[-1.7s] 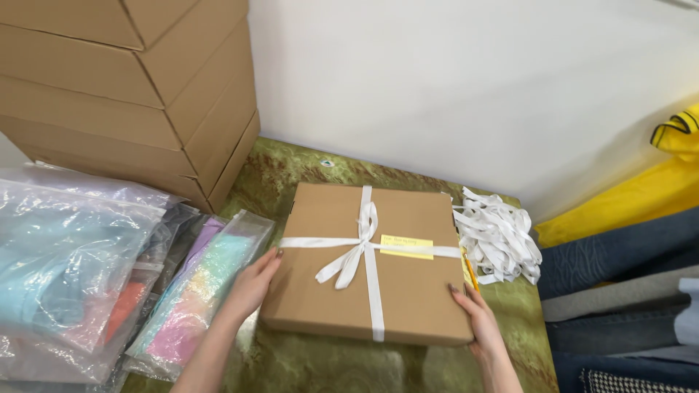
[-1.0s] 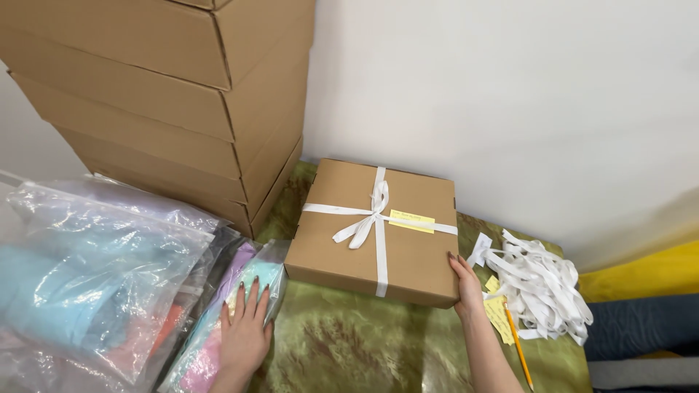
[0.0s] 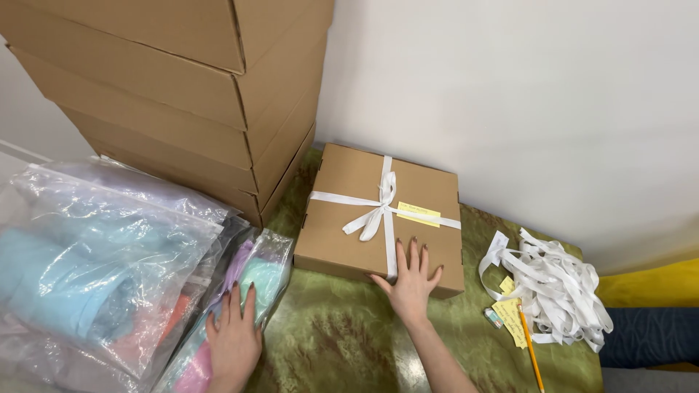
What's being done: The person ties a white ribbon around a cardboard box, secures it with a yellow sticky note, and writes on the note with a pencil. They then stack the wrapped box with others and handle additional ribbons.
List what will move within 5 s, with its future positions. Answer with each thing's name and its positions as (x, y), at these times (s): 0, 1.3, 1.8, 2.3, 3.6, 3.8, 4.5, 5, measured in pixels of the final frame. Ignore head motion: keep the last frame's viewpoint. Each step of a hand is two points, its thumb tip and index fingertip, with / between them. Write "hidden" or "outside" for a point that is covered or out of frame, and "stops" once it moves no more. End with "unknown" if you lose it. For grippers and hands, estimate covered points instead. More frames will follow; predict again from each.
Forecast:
cardboard box with white bow and yellow note: (382, 218) (356, 198) stops
long white ribbon: (487, 275) (487, 275) (487, 275) (516, 269) (471, 283) (486, 288) (469, 321) (490, 367)
left hand: (257, 326)/(251, 285) (359, 345)/(350, 309) (400, 349)/(397, 315) (401, 348)/(396, 315) (501, 274)/(506, 307) (527, 276)/(526, 316) (496, 368)/(487, 295) (498, 371)/(490, 318)
right hand: (371, 274)/(399, 244) (433, 275)/(453, 258) (485, 302)/(496, 292) (506, 278)/(508, 287) (550, 369)/(585, 326) (514, 351)/(564, 308) (542, 302)/(528, 337) outside/(549, 348)

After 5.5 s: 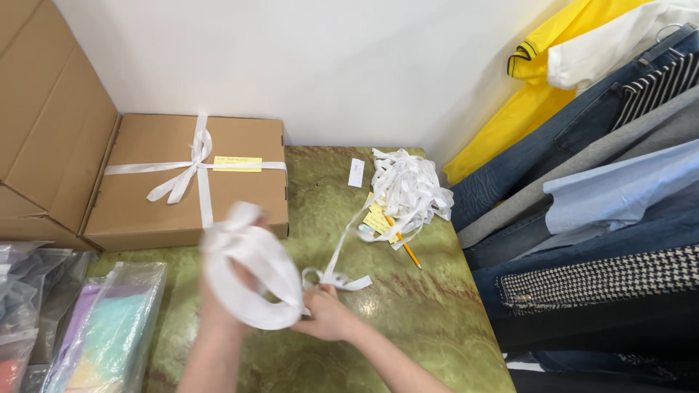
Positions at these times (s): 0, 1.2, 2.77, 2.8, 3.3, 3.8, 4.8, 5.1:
long white ribbon: (257, 273) (294, 316) (223, 263) (223, 263) (238, 274) (259, 287) (222, 301) (251, 302)
left hand: (274, 261)/(265, 237) (298, 308)/(297, 274) outside/(7, 291) outside/(13, 297) (56, 286)/(68, 291) (102, 281)/(92, 282) (217, 300)/(223, 290) (170, 309)/(178, 291)
right hand: (290, 325)/(289, 315) (264, 306)/(293, 323) (522, 237)/(537, 257) (527, 237)/(541, 257) (669, 243)/(662, 250) outside/(692, 258) (255, 305)/(251, 277) (334, 267)/(329, 270)

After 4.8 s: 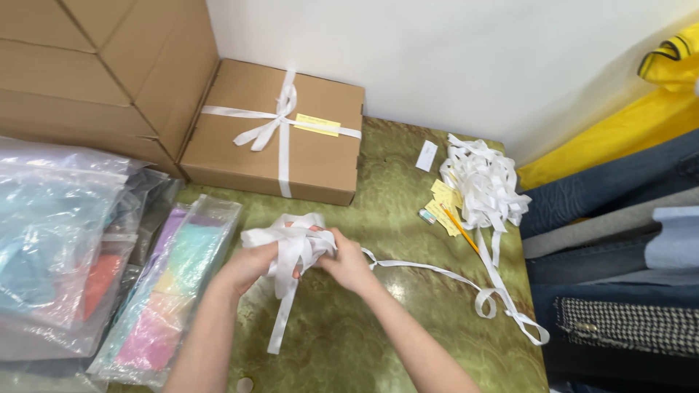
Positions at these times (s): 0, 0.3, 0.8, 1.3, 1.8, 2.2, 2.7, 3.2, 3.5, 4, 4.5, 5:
long white ribbon: (291, 249) (315, 257) (321, 236) (321, 262) (334, 260) (347, 262) (368, 261) (426, 271) (452, 235) (386, 206) (288, 223) (261, 227)
left hand: (298, 245)/(300, 239) (255, 244)/(261, 230) (145, 200)/(141, 186) (201, 230)/(171, 254) (335, 299)/(321, 280) (328, 288)/(325, 287) (357, 276)/(350, 256) (418, 282)/(414, 278) (385, 249)/(385, 260) (300, 200)/(295, 230) (216, 155)/(265, 153) outside/(8, 119)
right hand: (316, 261)/(317, 234) (396, 244)/(389, 245) (507, 231)/(504, 245) (486, 246)/(511, 241) (414, 265)/(415, 263) (427, 260)/(423, 258) (435, 254)/(428, 259) (476, 256)/(471, 259) (578, 227)/(575, 236) (548, 171)/(547, 177) (323, 278)/(329, 231) (397, 232)/(389, 236)

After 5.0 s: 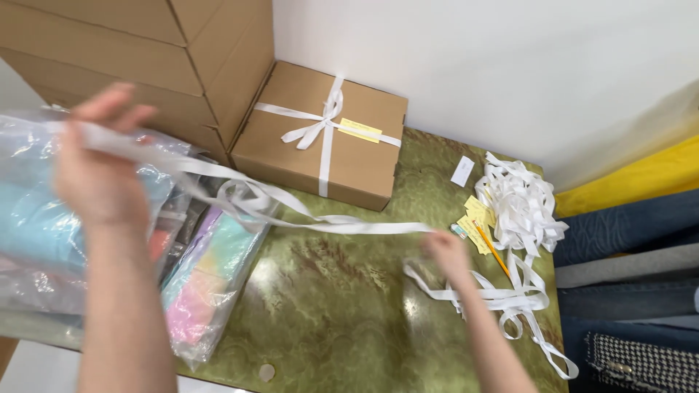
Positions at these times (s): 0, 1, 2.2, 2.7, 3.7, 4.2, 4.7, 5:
long white ribbon: (306, 218) (331, 236) (361, 240) (420, 256) (428, 231) (438, 260) (423, 290) (420, 272)
left hand: (76, 123)/(119, 96) (300, 233)/(291, 217) (217, 208)/(225, 208) (309, 237)/(303, 242) (279, 176)/(272, 192) (344, 240)/(346, 246) (417, 298)/(410, 303) (365, 277)/(362, 286)
right hand: (429, 241)/(420, 244) (376, 253)/(378, 243) (542, 299)/(551, 313) (630, 248)/(637, 279) (618, 310)/(636, 332) (697, 311)/(698, 335) (418, 301)/(412, 289) (529, 283)/(521, 280)

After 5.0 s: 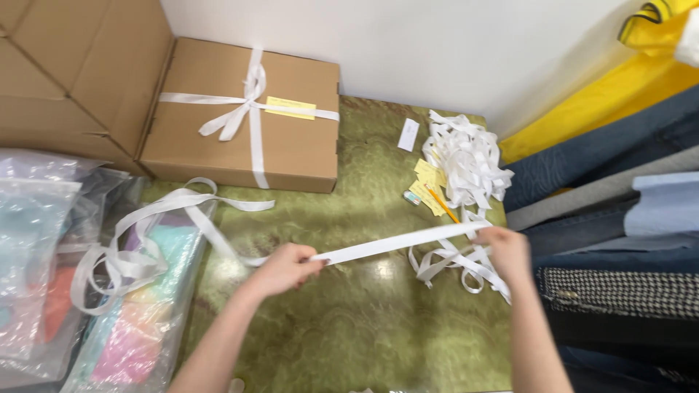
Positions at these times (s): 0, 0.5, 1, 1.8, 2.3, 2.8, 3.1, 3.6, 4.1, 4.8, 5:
long white ribbon: (377, 247) (340, 263) (311, 255) (306, 264) (310, 263) (314, 258) (320, 259) (323, 257) (316, 260) (321, 262) (322, 262)
left hand: (320, 266)/(317, 276) (296, 271)/(294, 276) (264, 277)/(262, 284) (225, 262)/(223, 247) (222, 243)/(222, 222) (265, 304)/(254, 273) (252, 295)/(244, 263) (249, 292)/(242, 260) stops
right hand: (482, 234)/(475, 233) (385, 266)/(388, 225) (364, 253)/(366, 260) (393, 260)/(393, 255) (403, 261)/(407, 251) (411, 273)/(408, 267) (434, 268)/(432, 260) (406, 269)/(412, 248) (400, 267)/(403, 264) (447, 265)/(450, 254) (434, 283)/(448, 251)

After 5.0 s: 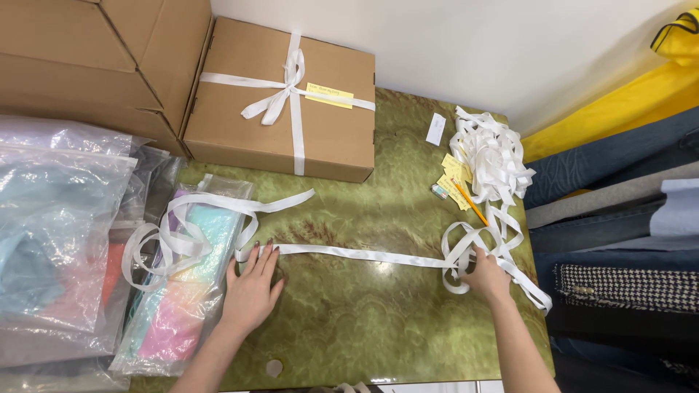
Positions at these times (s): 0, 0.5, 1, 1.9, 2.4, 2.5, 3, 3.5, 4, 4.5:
long white ribbon: (355, 254) (353, 263) (131, 269) stops
left hand: (283, 279)/(276, 249) (284, 279)/(274, 249) (280, 305)/(266, 273) unknown
right hand: (462, 278)/(475, 248) (409, 284)/(419, 264) (388, 291)/(393, 267) outside/(71, 58) unknown

